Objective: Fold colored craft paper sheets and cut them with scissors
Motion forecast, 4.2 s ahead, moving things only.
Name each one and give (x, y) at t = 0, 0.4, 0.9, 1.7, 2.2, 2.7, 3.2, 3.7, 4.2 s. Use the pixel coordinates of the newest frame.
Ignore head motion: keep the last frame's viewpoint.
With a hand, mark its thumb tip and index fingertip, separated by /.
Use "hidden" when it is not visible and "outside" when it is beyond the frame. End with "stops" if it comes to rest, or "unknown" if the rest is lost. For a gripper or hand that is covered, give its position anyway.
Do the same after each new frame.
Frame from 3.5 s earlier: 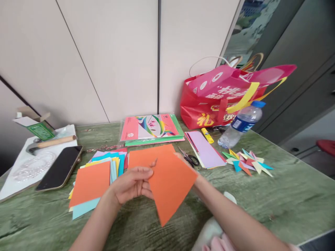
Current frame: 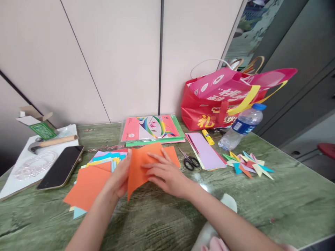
orange paper sheet: (141, 168) (143, 170) (145, 172) stops
left hand: (139, 152)/(145, 155) (137, 152)/(139, 158) (143, 159)/(140, 145) (143, 162)/(141, 154) stops
right hand: (151, 179)/(146, 178) (159, 161)/(159, 158) (158, 163)/(160, 148) (158, 162)/(157, 155) (158, 162)/(157, 156) (158, 162)/(159, 158) stops

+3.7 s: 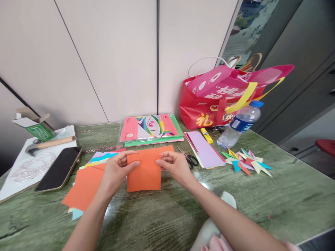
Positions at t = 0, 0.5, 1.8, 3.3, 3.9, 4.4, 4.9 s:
orange paper sheet: (144, 172) (144, 172) (145, 168) (144, 165) (142, 164) stops
left hand: (141, 162)/(138, 153) (141, 162)/(138, 153) (142, 160)/(143, 156) (145, 164)/(145, 161) (142, 163)/(142, 159) stops
right hand: (156, 162)/(159, 159) (156, 162)/(159, 159) (155, 168)/(160, 165) (155, 165)/(159, 162) (154, 168)/(157, 167) stops

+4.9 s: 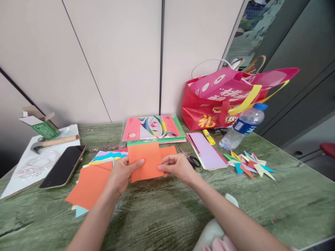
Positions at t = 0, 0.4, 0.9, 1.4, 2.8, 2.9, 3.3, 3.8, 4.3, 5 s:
orange paper sheet: (146, 162) (145, 161) (152, 164) (153, 164) (155, 162) (155, 161) (154, 170) (157, 185) (147, 173) (164, 144)
left hand: (145, 161)/(145, 156) (145, 161)/(144, 155) (152, 164)/(151, 159) (151, 161)/(152, 159) (144, 157)/(146, 165) (145, 158)/(147, 165) (149, 163)/(143, 176) (153, 173)/(138, 179) (137, 161)/(132, 173) (126, 152)/(130, 144)
right hand: (157, 169)/(162, 166) (157, 168)/(163, 166) (164, 157)/(166, 158) (163, 157)/(165, 158) (167, 154)/(169, 155) (167, 154)/(170, 155) (163, 161)/(162, 149) (160, 170)/(159, 172) (172, 154)/(173, 156) (171, 153)/(170, 140)

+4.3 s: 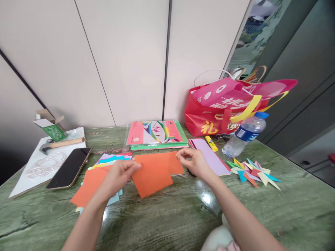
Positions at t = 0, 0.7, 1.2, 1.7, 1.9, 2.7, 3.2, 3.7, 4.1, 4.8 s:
orange paper sheet: (152, 176) (168, 149) (157, 163) (154, 164) (155, 165) (157, 165) (158, 169) (161, 170) (160, 174) (154, 161)
left hand: (142, 164)/(137, 176) (131, 155)/(136, 148) (153, 163)/(156, 159) (146, 157)/(149, 153) (145, 158)/(149, 154) (146, 158)/(150, 159) (147, 159)/(145, 168) (150, 161)/(151, 157) (149, 164)/(149, 157) (140, 157)/(135, 148)
right hand: (176, 159)/(176, 161) (175, 157)/(174, 145) (164, 168)/(163, 151) (163, 171)/(163, 152) (163, 171)/(163, 152) (166, 165)/(164, 158) (169, 159)/(174, 168) (169, 160)/(173, 167) (166, 163)/(176, 172) (159, 173)/(158, 161)

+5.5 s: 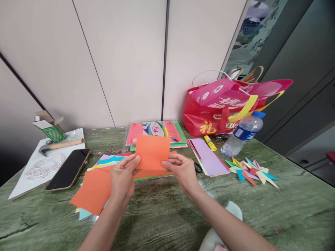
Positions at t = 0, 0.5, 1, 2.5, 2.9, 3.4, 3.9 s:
orange paper sheet: (152, 153) (150, 152) (154, 155) (168, 158) (172, 157) (163, 157) (167, 162)
left hand: (141, 156)/(137, 155) (138, 156)/(133, 154) (142, 157)/(138, 156) (152, 161)/(147, 156) (155, 161)/(150, 157) (148, 160)/(143, 157) (150, 162)/(146, 160)
right hand: (163, 164)/(166, 158) (163, 166)/(166, 164) (166, 159)/(170, 162) (187, 144)/(183, 152) (192, 144)/(189, 150) (198, 140)/(194, 149) (176, 154)/(175, 150)

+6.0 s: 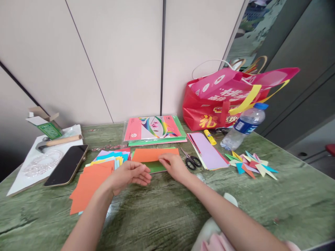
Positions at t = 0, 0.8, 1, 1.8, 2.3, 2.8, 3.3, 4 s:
orange paper sheet: (155, 154) (146, 159) (146, 160) (153, 164) stops
left hand: (148, 167)/(151, 173) (144, 153)/(144, 149) (147, 157)/(144, 149) (143, 156)/(141, 149) (145, 158)/(143, 150) stops
right hand: (160, 160)/(156, 162) (159, 162)/(153, 163) (162, 154)/(167, 147) (159, 161)/(158, 153) (163, 155)/(161, 151) stops

